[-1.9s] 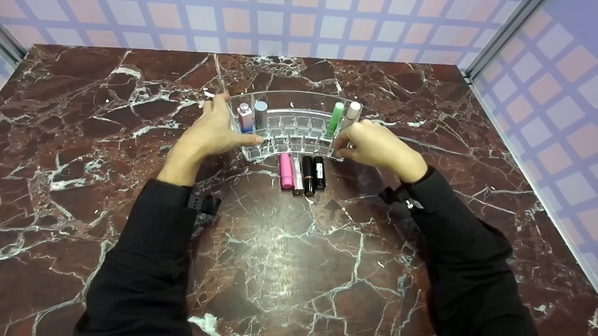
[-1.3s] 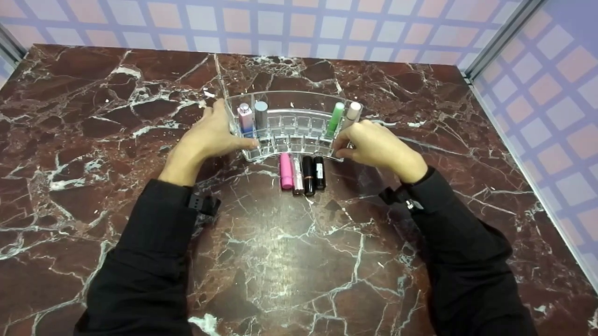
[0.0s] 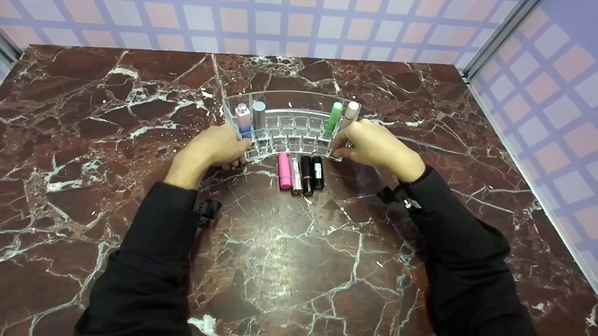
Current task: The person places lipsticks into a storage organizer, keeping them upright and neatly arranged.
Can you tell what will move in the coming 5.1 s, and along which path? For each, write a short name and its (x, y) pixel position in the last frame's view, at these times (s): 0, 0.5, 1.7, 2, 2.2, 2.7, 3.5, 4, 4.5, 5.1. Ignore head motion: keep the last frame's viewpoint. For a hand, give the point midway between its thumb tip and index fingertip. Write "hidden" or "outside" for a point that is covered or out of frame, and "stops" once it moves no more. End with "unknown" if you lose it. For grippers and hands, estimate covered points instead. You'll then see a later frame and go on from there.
black lipstick with white label: (318, 173) (318, 173) (318, 173) (318, 173) (318, 173) (319, 174) (325, 178) (326, 179) (330, 180) (333, 181)
right hand: (331, 151) (331, 151) (327, 150) (320, 157) (318, 161) (318, 159) (327, 162) (327, 163) (328, 164) (332, 165)

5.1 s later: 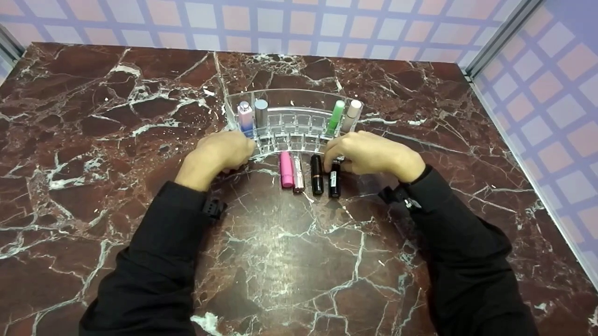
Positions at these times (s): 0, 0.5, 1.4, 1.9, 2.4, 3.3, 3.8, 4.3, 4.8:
black lipstick with white label: (335, 180) (336, 181) (322, 168) (317, 160) (311, 146) (309, 135) (303, 129) (299, 124) (296, 105)
left hand: (243, 149) (244, 149) (241, 146) (241, 148) (272, 142) (294, 139) (288, 134) (285, 130) (283, 118)
right hand: (334, 163) (336, 164) (328, 153) (323, 150) (319, 140) (319, 132) (319, 125) (316, 119) (311, 100)

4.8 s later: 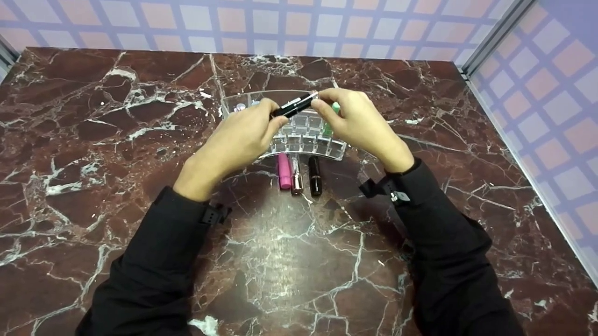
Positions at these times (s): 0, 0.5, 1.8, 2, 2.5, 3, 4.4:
black lipstick with white label: (292, 106) (297, 113) (304, 130) (304, 131) (303, 132) (305, 129) (317, 112)
left hand: (280, 120) (286, 133) (299, 151) (298, 152) (297, 152) (296, 150) (241, 143)
right hand: (308, 101) (306, 97) (298, 106) (298, 107) (297, 108) (300, 102) (314, 92)

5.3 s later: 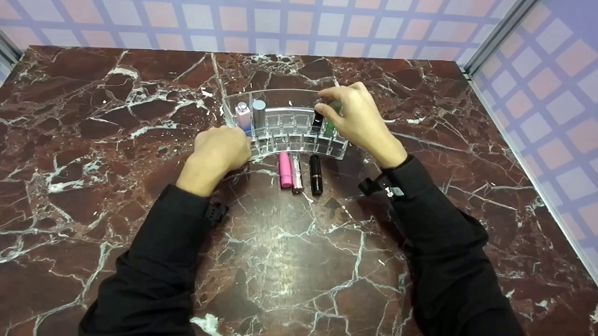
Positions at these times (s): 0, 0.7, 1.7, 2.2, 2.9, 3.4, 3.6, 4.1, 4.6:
right hand: (313, 100) (314, 102) (326, 96) (335, 93) (343, 124) (341, 146) stops

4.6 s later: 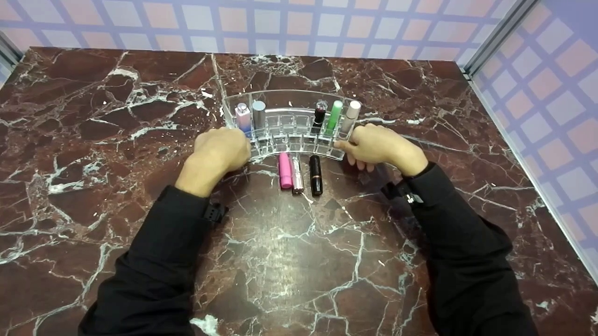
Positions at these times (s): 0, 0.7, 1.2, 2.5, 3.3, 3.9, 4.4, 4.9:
bright pink lipstick: (285, 172) (285, 172) (285, 172) (285, 173) (284, 174) (282, 182) (275, 185) (270, 181)
left hand: (238, 145) (237, 145) (238, 143) (282, 156) (275, 160) (269, 171) stops

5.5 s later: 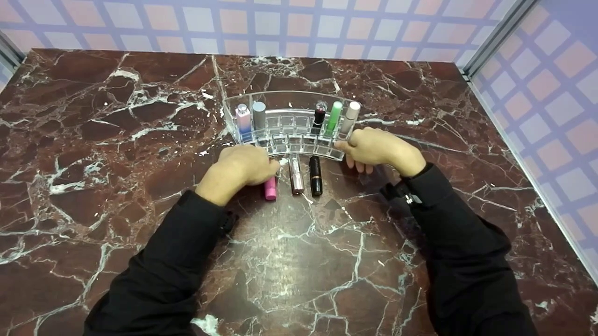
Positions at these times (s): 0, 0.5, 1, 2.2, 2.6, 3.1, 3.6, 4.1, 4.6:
bright pink lipstick: (270, 183) (276, 179) (287, 159) (305, 127) (305, 127) (301, 131) (299, 133) (300, 136) (301, 140)
left hand: (263, 166) (271, 159) (275, 140) (296, 114) (292, 110) (291, 107) (295, 108) (299, 112) (301, 115)
right hand: (341, 153) (340, 152) (335, 150) (314, 143) (313, 145) (308, 150) (309, 161) (307, 167) (308, 171)

